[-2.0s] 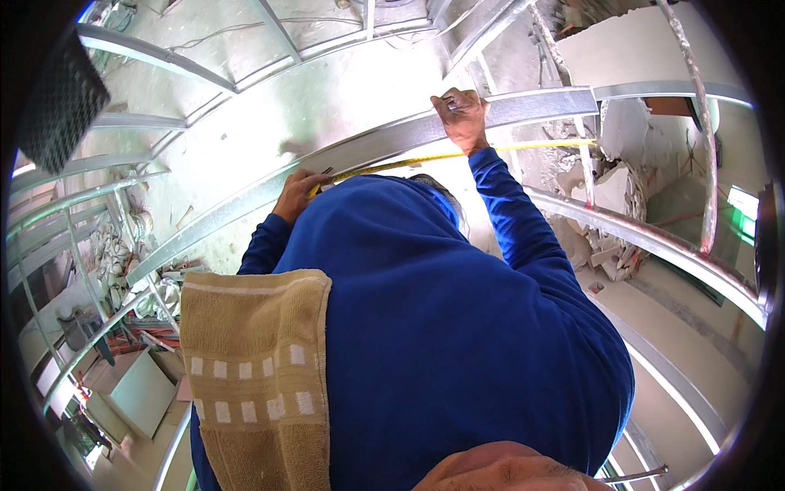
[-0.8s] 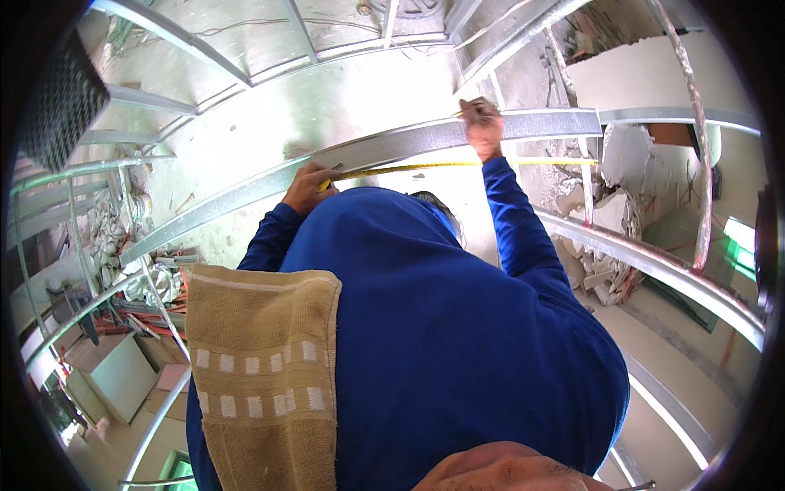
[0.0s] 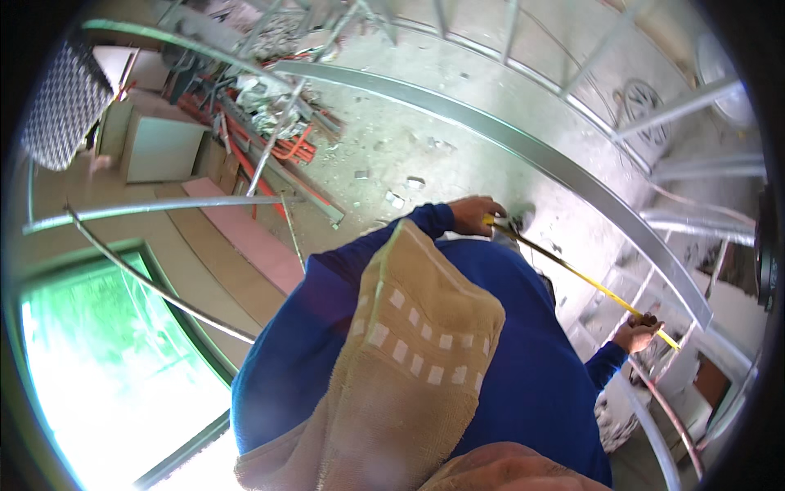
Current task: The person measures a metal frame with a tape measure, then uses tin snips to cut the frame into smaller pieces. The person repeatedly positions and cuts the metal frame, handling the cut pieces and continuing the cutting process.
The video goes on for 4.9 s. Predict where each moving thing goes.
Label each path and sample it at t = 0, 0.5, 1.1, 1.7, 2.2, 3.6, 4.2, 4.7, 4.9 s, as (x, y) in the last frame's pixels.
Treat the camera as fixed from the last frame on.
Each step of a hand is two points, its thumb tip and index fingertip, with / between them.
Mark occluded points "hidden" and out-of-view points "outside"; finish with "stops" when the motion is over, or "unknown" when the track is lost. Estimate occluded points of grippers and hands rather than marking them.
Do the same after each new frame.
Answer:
yellow tape measure: (488, 221) (453, 197) (388, 155) hidden hidden hidden hidden hidden hidden
long silver metal channel: (509, 135) (509, 135) (509, 135) (509, 135) (509, 135) (509, 135) (509, 135) (509, 135) (567, 174)
yellow-handled tin snips: hidden hidden hidden hidden hidden hidden (538, 272) (566, 293) (579, 307)
small dark marker pen: (643, 320) (600, 273) (435, 148) hidden hidden hidden hidden hidden hidden
left hand: (489, 236)/(504, 216) (420, 202)/(427, 187) (374, 141)/(403, 139) unknown
right hand: (660, 323)/(654, 312) (446, 212)/(452, 215) (419, 148)/(413, 134) unknown

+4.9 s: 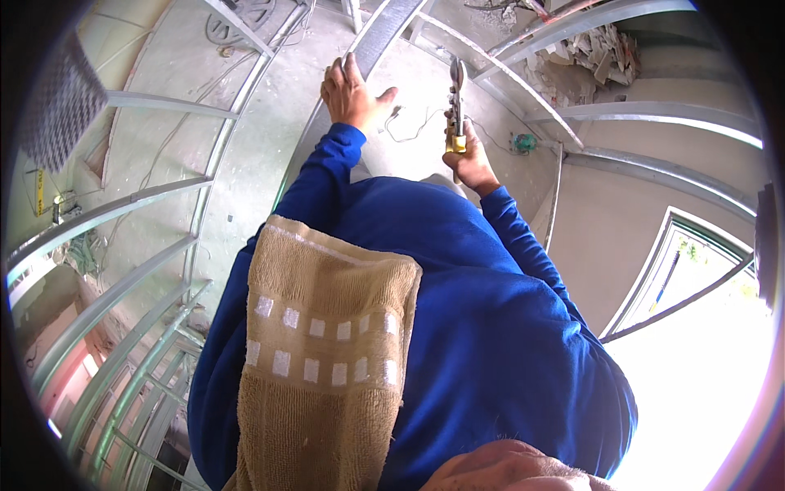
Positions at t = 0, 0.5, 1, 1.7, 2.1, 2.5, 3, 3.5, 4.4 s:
long silver metal channel: (309, 141) (351, 126) (319, 166) (326, 160) (320, 159) (320, 161) (317, 163) (312, 169) (316, 163)
yellow-handled tin snips: (456, 120) (450, 117) (439, 104) (435, 105) (428, 101) (427, 100) (426, 101) (418, 101) (425, 103)
left hand: (396, 87)/(350, 53) (387, 97)/(367, 71) (381, 91)/(365, 74) (400, 82)/(367, 80) (394, 76)/(364, 79) (394, 75)/(365, 80) (392, 73)/(366, 84) (386, 72)/(362, 82) (374, 94)/(366, 73)
right hand: (444, 158)/(452, 121) (462, 141)/(451, 110) (457, 127)/(439, 94) (455, 125)/(436, 95) (445, 125)/(427, 92) (445, 124)/(426, 89) (444, 123)/(424, 88) (434, 124)/(414, 88) (439, 123)/(432, 105)

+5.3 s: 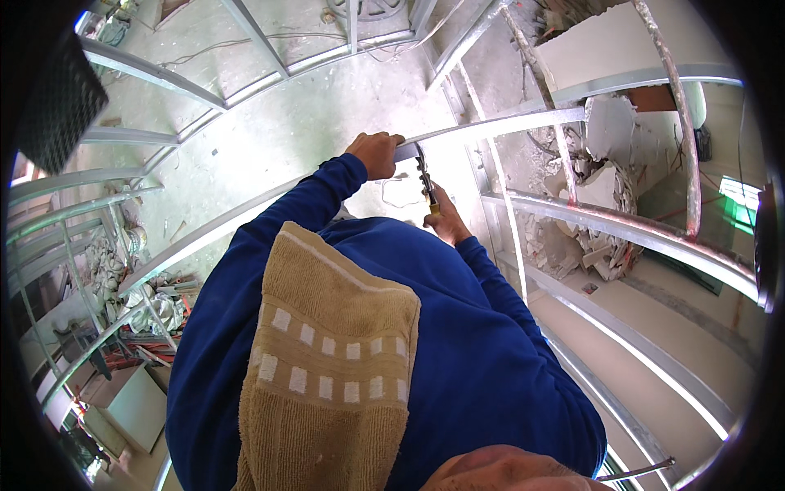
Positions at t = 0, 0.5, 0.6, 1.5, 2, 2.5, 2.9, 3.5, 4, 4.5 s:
long silver metal channel: (304, 180) (303, 181) (302, 180) (354, 155) (274, 187) (289, 198) (299, 218) (304, 237) stops
yellow-handled tin snips: (428, 189) (429, 188) (429, 187) (430, 188) (429, 180) (428, 194) (429, 212) (432, 195) (429, 200) (430, 202)
left hand: (388, 160)/(400, 142) (387, 158)/(400, 141) (388, 158)/(400, 140) (386, 162)/(392, 140) (392, 169)/(396, 138) (389, 189)/(396, 149) (391, 218)/(400, 167) (398, 254)/(408, 197) (390, 258)/(407, 206) (400, 260)/(406, 203)

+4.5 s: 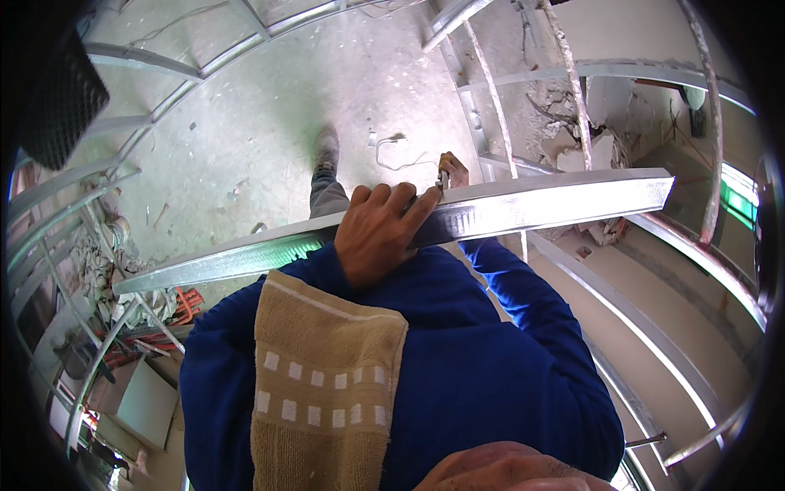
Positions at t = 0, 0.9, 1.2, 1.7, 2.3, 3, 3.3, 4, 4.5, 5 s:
long silver metal channel: (313, 236) (338, 165) (330, 126) (333, 124) (322, 124) (326, 128) (335, 128) (254, 167) (260, 219) (284, 241)
yellow-handled tin snips: (443, 174) (429, 169) (422, 144) (416, 140) (417, 141) (416, 134) (419, 145) (461, 163) (497, 182) (447, 187)
left hand: (425, 249)/(436, 189) (386, 162)/(396, 123) (372, 129)/(387, 113) (368, 116)/(386, 109) (368, 121)/(379, 105) (371, 122)/(374, 119) (373, 125)/(380, 120) (356, 113)/(350, 109) (356, 184)/(337, 177) (339, 219)/(318, 201)
right hand: (428, 185)/(440, 160) (420, 200)/(428, 171) (416, 183)/(422, 179) (412, 179)/(414, 174) (411, 175)/(414, 167) (410, 168)/(412, 168) (414, 172)/(420, 171) (462, 196)/(465, 163) (483, 195)/(508, 167) (433, 203)/(445, 183)

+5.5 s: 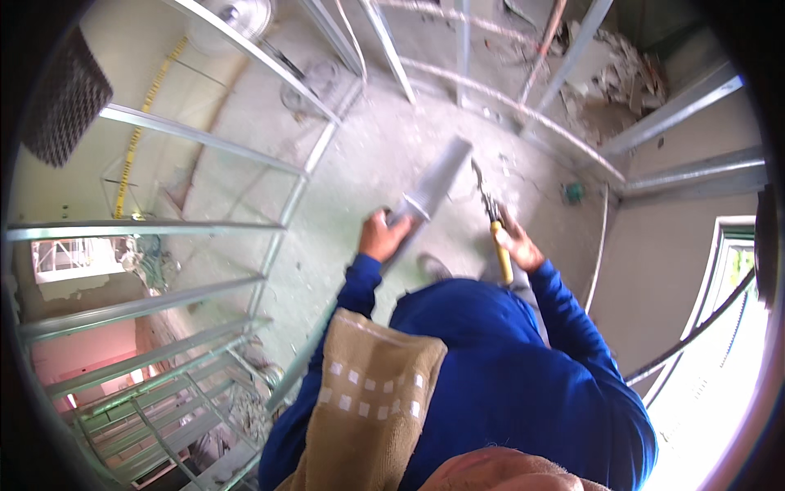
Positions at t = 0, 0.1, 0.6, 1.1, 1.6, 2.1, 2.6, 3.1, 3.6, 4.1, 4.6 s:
long silver metal channel: (386, 255) (386, 260) (379, 284) (393, 255) (405, 245) (396, 252) (389, 250) (376, 235) (396, 193) (376, 172) (401, 158)
yellow-handled tin snips: (492, 211) (485, 214) (503, 196) (505, 236) (508, 196) (497, 214) (508, 190) (488, 202) (478, 180) (430, 150) (456, 176)
left hand: (409, 219)/(389, 216) (414, 224)/(393, 220) (437, 217)/(418, 217) (440, 210)/(421, 207) (428, 198)/(403, 202) (427, 199)/(403, 202) (417, 199)/(397, 201) (400, 198)/(384, 199) (402, 198)/(383, 195) (389, 183)/(375, 185) (373, 170)/(361, 175)
right hand: (495, 233)/(499, 202) (489, 227)/(490, 205) (543, 222)/(512, 202) (551, 275)/(502, 235) (526, 236)/(497, 208) (516, 246)/(492, 223) (518, 194)/(522, 189) (518, 209)/(514, 198) (508, 188)/(503, 187) (459, 155)/(461, 150) (479, 190)/(485, 190)

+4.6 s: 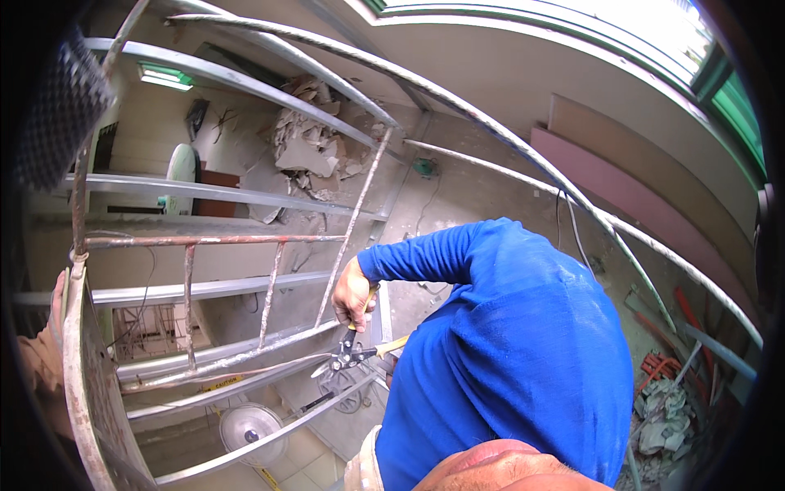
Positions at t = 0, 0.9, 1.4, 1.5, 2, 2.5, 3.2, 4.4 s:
long silver metal channel: (384, 350) (383, 357) (426, 359) (431, 355) (464, 350) (491, 383) (496, 377) (487, 366)
yellow-handled tin snips: (352, 352) (432, 266) (453, 291) (450, 296) (484, 275) (520, 299) (511, 302) (498, 304)
left hand: (388, 374)/(396, 381) (388, 354)/(395, 363) (423, 357)/(426, 363) (431, 354)/(428, 357) (471, 345)/(461, 340) (475, 362)/(450, 362) (483, 363)/(452, 364) (477, 356)/(447, 360)
right hand: (364, 334)/(367, 327) (462, 259)/(468, 259) (502, 313)/(469, 302) (495, 308)/(479, 311) (525, 276)/(483, 272) (550, 292)/(519, 292) (547, 283)/(517, 287) (523, 304)/(511, 290)

